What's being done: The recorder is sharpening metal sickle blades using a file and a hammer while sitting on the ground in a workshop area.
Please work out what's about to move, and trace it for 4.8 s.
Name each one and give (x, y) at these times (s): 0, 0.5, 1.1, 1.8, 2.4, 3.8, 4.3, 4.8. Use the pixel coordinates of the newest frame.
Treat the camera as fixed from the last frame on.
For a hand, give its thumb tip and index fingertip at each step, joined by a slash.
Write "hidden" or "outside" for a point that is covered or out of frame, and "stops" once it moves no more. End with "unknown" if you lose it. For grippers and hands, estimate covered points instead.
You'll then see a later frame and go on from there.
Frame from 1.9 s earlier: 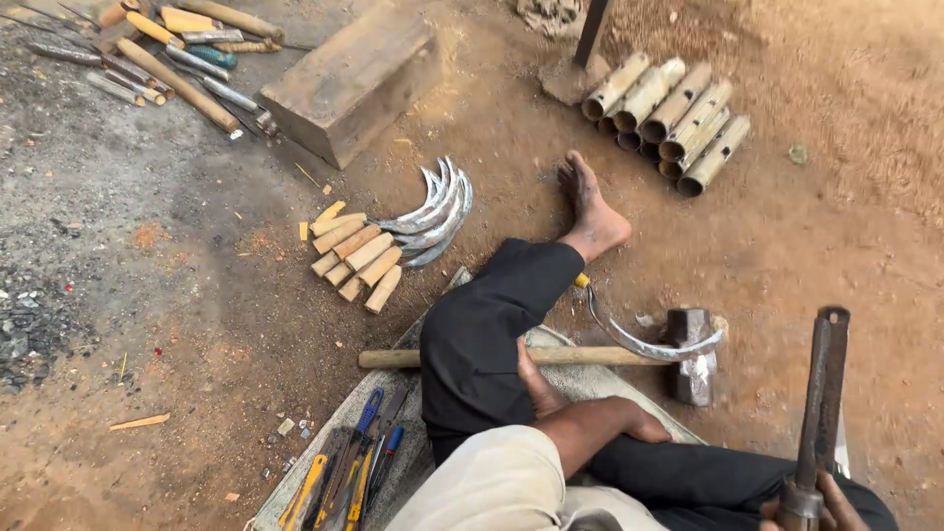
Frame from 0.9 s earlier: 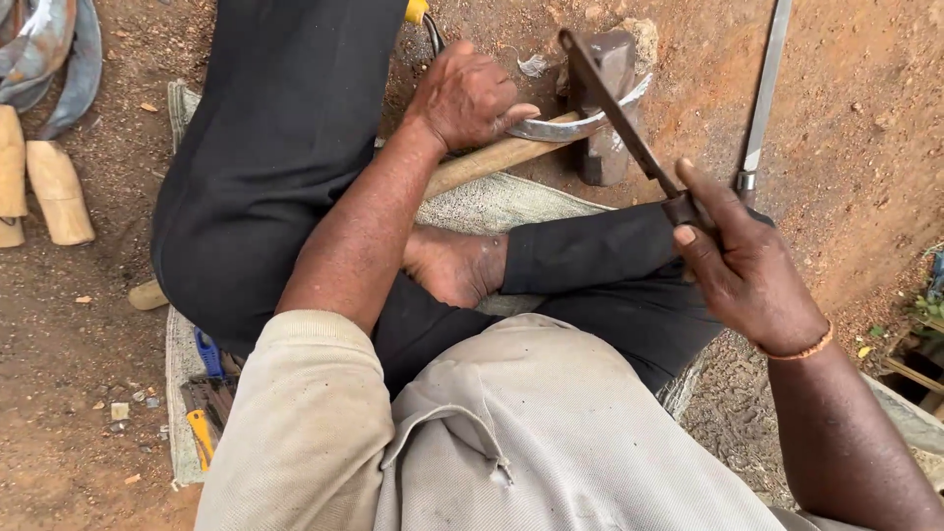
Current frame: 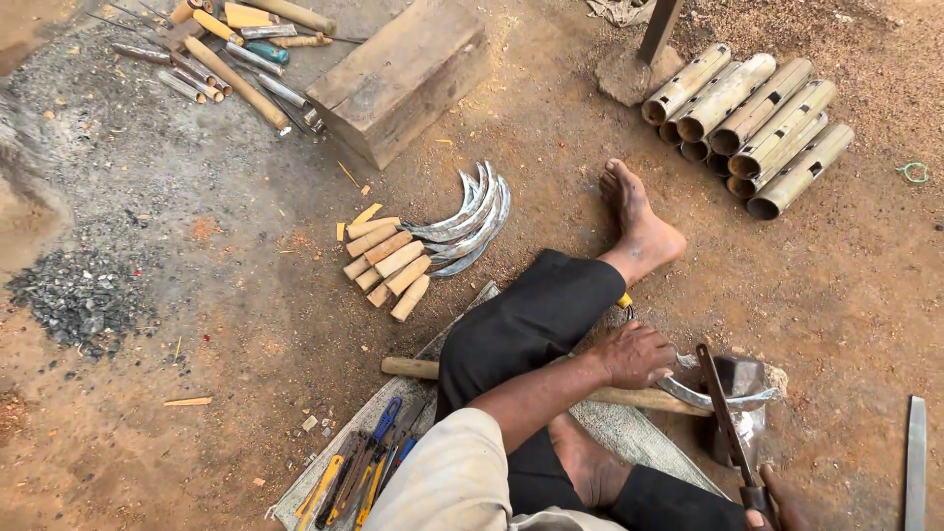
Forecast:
dark metal hand file: (732, 435) (709, 425) (730, 427) (762, 437) (765, 441) (707, 396) (727, 427) (734, 448)
sickle with yellow handle: (676, 386) (673, 391) (673, 391) (673, 391) (675, 413) (684, 431) stops
left hand: (665, 378)/(664, 361) (573, 318)/(554, 280) (618, 309)/(591, 267) (612, 1)/outside (701, 380)/(687, 372) (704, 412)/(673, 396) stops
right hand: (748, 495)/(768, 458) (726, 487)/(744, 451) (738, 493)/(760, 460) (761, 517)/(791, 473) (793, 527)/(801, 478) (741, 472)/(738, 436) (746, 489)/(746, 444) (761, 522)/(758, 474)

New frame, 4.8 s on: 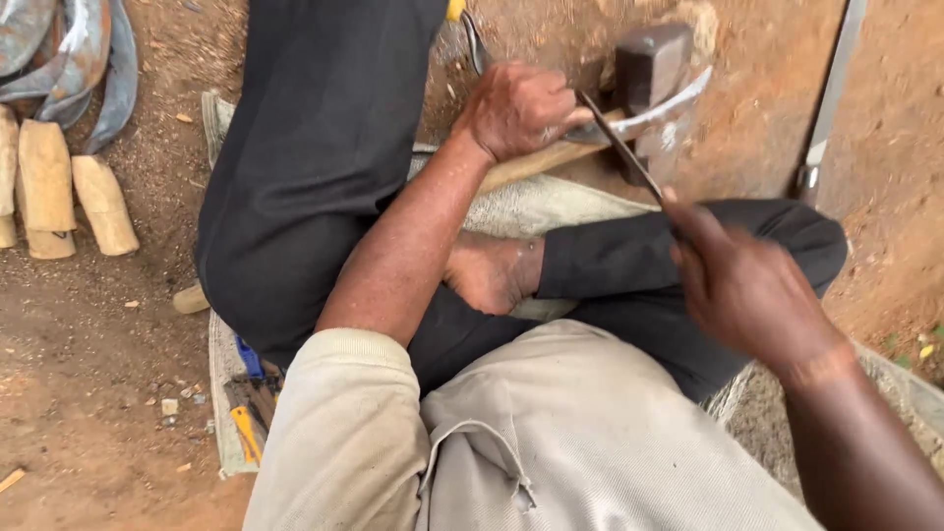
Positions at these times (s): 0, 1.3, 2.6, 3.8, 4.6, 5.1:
dark metal hand file: (634, 164) (617, 144) (598, 112) (596, 124) (611, 147) (634, 171)
right hand: (674, 243)/(664, 185) (651, 213)/(646, 165) (640, 204)/(637, 151) (632, 205)/(629, 154) (636, 218)/(637, 166) (659, 249)/(659, 190)

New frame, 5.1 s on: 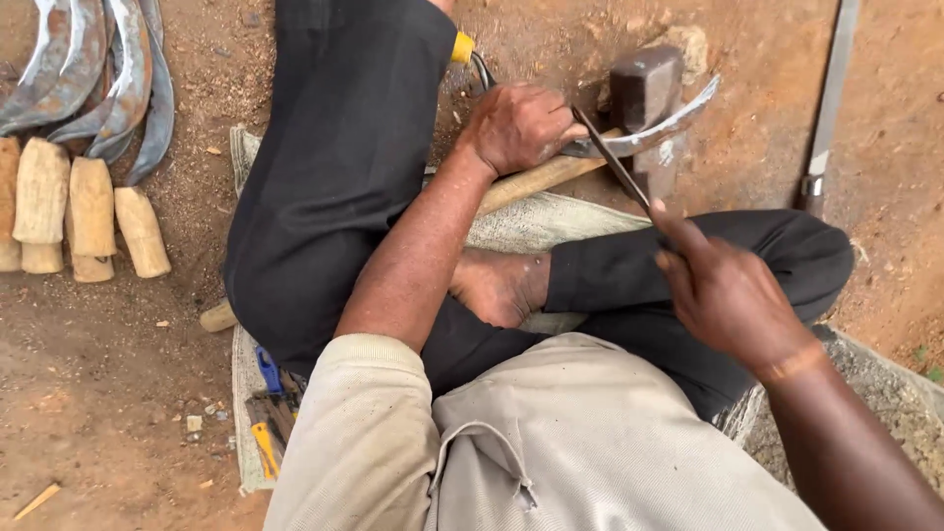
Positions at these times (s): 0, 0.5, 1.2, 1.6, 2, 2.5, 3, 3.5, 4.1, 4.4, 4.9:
dark metal hand file: (627, 178) (617, 172) (608, 144) (605, 145) (604, 148) (604, 164) (617, 153) (621, 156) (634, 96) (606, 151) (670, 90)
sickle with yellow handle: (583, 146) (584, 155) (588, 156) (591, 160) (582, 250) (567, 277) (590, 267) (603, 273) (620, 291) (662, 427) (662, 427)
left hand: (579, 129)/(548, 127) (574, 124)/(538, 117) (575, 119)/(537, 117) (575, 131)/(549, 129) (584, 137)/(556, 129) (565, 144)/(533, 138) (577, 136)/(545, 126) (583, 143)/(547, 139) (571, 119)/(541, 111) (494, 68)/(454, 7) (425, 463)/(140, 87)
right hand: (657, 250)/(653, 195) (654, 243)/(652, 189) (639, 219)/(633, 167) (649, 238)/(643, 184) (647, 217)/(638, 172) (652, 209)/(645, 171) (645, 196)/(639, 165) (646, 210)/(646, 172) (640, 174)/(652, 125) (621, 194)/(637, 160) (648, 194)/(682, 133)

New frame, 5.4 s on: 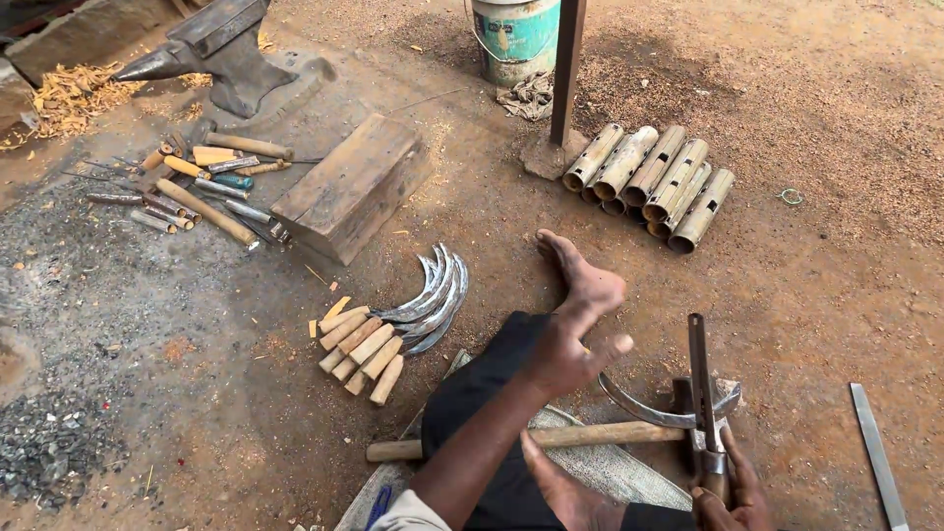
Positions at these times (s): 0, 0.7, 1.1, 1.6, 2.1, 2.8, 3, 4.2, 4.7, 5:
dark metal hand file: (704, 406) (673, 417) (762, 416) (749, 407) (730, 401) (673, 404) (651, 405) (622, 374) (631, 388) (626, 374)
sickle with yellow handle: (643, 412) (643, 412) (643, 412) (643, 412) (636, 359) (622, 344) (626, 341) (634, 334) stops
left hand: (627, 349)/(616, 303) (615, 421)/(606, 408) (546, 296)/(513, 268) (591, 347)/(574, 309) (627, 374)/(626, 369) (625, 386)/(612, 377) stops
right hand: (701, 489)/(730, 436) (685, 501)/(705, 440) (743, 494)/(773, 451) (734, 487)/(767, 441) (731, 499)/(754, 445) (693, 485)/(703, 432) (673, 463)/(678, 423) (647, 433)/(645, 400) (655, 448)/(653, 409) (650, 424)/(651, 394)

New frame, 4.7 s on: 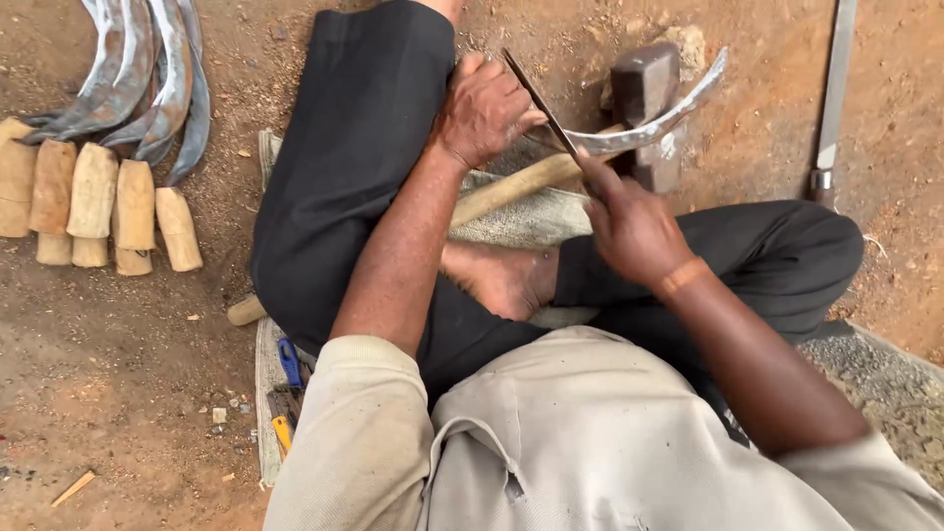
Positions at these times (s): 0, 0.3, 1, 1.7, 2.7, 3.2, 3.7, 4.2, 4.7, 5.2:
dark metal hand file: (555, 127) (545, 102) (591, 155) (560, 116) (607, 165) (597, 164) (560, 111) (575, 137) (608, 132) (606, 168)
right hand: (595, 203)/(589, 152) (587, 171)/(583, 122) (627, 231)/(621, 175) (600, 202)/(597, 148) (649, 228)/(647, 170) (625, 235)/(619, 182) (602, 200)/(600, 148) (608, 211)/(607, 160) (638, 213)/(636, 156) (636, 240)/(632, 180)

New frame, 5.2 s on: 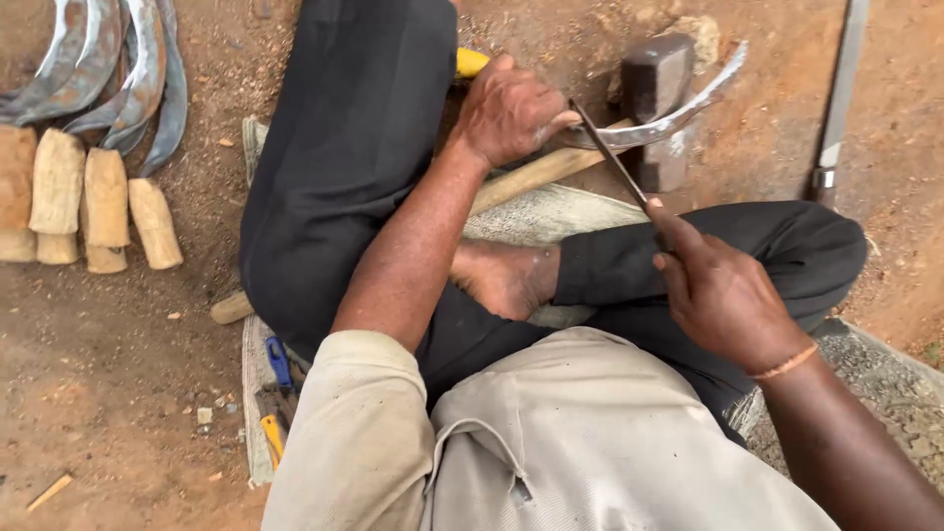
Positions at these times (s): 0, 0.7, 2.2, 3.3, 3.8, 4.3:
dark metal hand file: (621, 173) (598, 143) (575, 111) (591, 136) (579, 128) (601, 163)
right hand: (649, 247)/(647, 186) (630, 220)/(627, 165) (622, 204)/(621, 150) (629, 220)/(626, 170) (614, 209)/(611, 155) (633, 245)/(633, 187)

